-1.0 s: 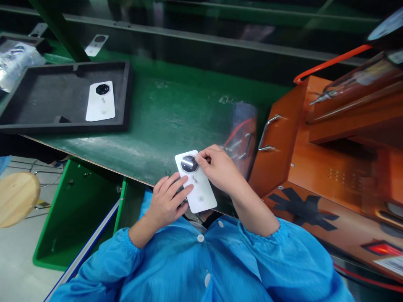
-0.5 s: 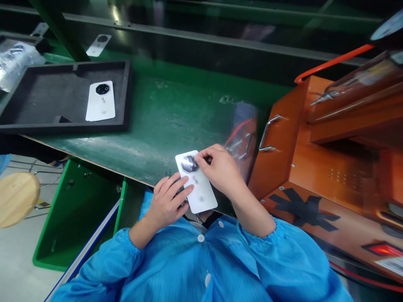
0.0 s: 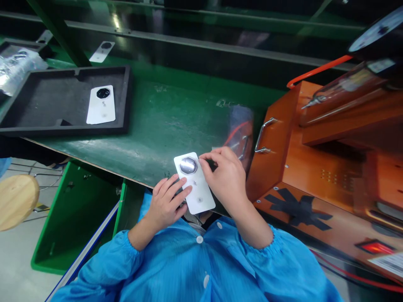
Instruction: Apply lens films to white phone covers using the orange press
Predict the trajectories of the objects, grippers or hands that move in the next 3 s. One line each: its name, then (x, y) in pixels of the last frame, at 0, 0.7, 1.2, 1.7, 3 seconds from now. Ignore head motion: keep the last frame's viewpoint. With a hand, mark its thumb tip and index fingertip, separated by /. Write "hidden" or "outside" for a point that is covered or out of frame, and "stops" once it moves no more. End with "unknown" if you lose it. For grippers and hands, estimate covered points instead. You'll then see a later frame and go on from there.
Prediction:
white phone cover: (195, 182) (314, 269) outside outside outside
white phone cover: hidden hidden hidden outside (265, 256)
left hand: (185, 200)/(191, 189) (236, 206)/(254, 191) unknown
right hand: (203, 159)/(200, 161) outside outside outside outside/(393, 187)

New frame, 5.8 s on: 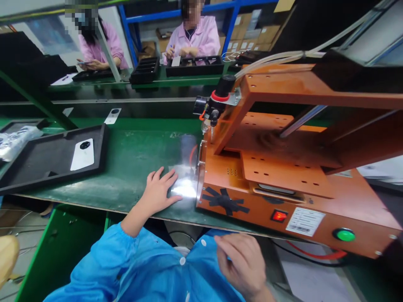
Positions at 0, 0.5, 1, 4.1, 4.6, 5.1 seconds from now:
white phone cover: (113, 116) (113, 116) (113, 116) (124, 115) (129, 192) (130, 203)
left hand: (178, 196)/(176, 177) (152, 191)/(152, 181) (164, 195)/(164, 188) (129, 112)/(124, 112) (124, 209)/(130, 197) (156, 230)/(145, 208)
right hand: (223, 242)/(216, 242) (183, 228)/(176, 226) (168, 188)/(163, 186) unknown

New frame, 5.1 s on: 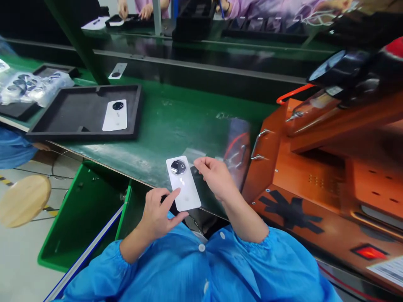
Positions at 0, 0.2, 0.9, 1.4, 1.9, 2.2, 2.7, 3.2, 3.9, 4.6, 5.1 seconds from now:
white phone cover: (384, 218) hidden hidden hidden hidden hidden hidden hidden (248, 245) (238, 238) (250, 241)
white phone cover: (183, 183) (184, 183) (185, 183) (185, 183) (186, 183) (185, 180) (359, 285) outside outside (396, 188) outside
clear lens film: (191, 166) (186, 164) (181, 168) (181, 168) (180, 168) hidden hidden hidden hidden hidden hidden
left hand: (185, 211)/(179, 188) (184, 210)/(180, 188) (186, 210)/(183, 189) (186, 209)/(183, 188) (185, 209)/(182, 189) (182, 208)/(178, 187) (263, 187)/(258, 165) outside (298, 271)/(278, 243) (266, 247)/(259, 248) (269, 246)/(268, 252)
right hand: (194, 161)/(195, 168) (190, 163)/(189, 169) (187, 162)/(186, 167) (187, 162)/(186, 167) (188, 163)/(187, 162) (195, 206)/(182, 195) outside unknown

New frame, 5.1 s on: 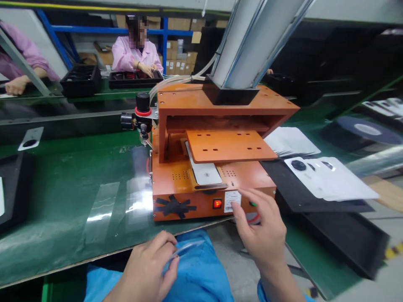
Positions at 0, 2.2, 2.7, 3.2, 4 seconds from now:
white phone cover: (183, 251) (308, 172) hidden hidden hidden
right hand: (235, 200)/(239, 189) (295, 172)/(321, 178) unknown

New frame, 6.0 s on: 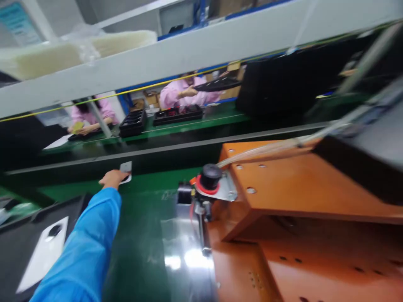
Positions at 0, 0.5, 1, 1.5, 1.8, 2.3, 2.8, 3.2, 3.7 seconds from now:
white phone cover: hidden hidden (129, 268) outside outside outside outside stops

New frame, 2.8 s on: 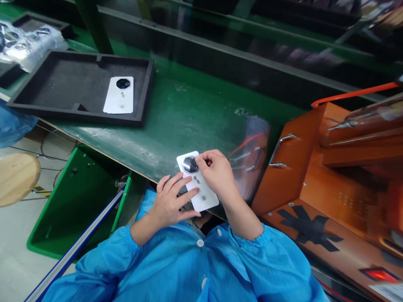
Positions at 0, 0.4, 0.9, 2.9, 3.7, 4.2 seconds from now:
white phone cover: hidden hidden hidden outside (233, 271) (245, 267)
white phone cover: (197, 181) (197, 182) (197, 182) (383, 233) (322, 179) (317, 182)
left hand: (201, 213)/(197, 190) (201, 213)/(197, 190) (201, 213)/(197, 190) outside (272, 291)/(261, 287) (264, 275)/(255, 275)
right hand: (198, 158)/(197, 163) (198, 158)/(197, 163) (198, 159)/(198, 162) outside outside outside

